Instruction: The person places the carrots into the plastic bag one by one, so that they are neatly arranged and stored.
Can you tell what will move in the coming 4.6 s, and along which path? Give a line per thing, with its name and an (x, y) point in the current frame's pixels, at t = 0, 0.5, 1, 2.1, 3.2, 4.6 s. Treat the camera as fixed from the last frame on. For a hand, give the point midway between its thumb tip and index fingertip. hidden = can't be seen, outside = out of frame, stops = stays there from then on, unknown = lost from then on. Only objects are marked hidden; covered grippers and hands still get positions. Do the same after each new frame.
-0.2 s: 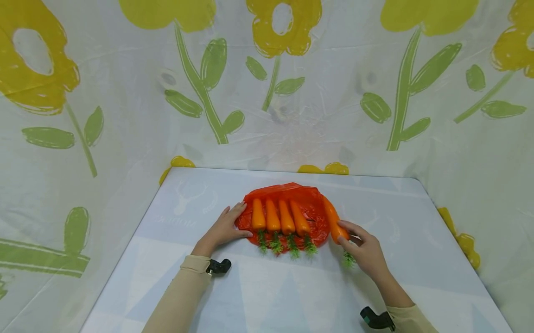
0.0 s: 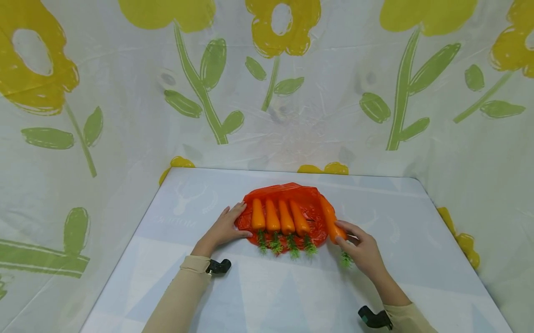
orange carrot with green leaves: (332, 223) (328, 222) (323, 222) (316, 220) stops
right hand: (334, 231) (328, 229) (325, 229) (316, 224) (312, 224) unknown

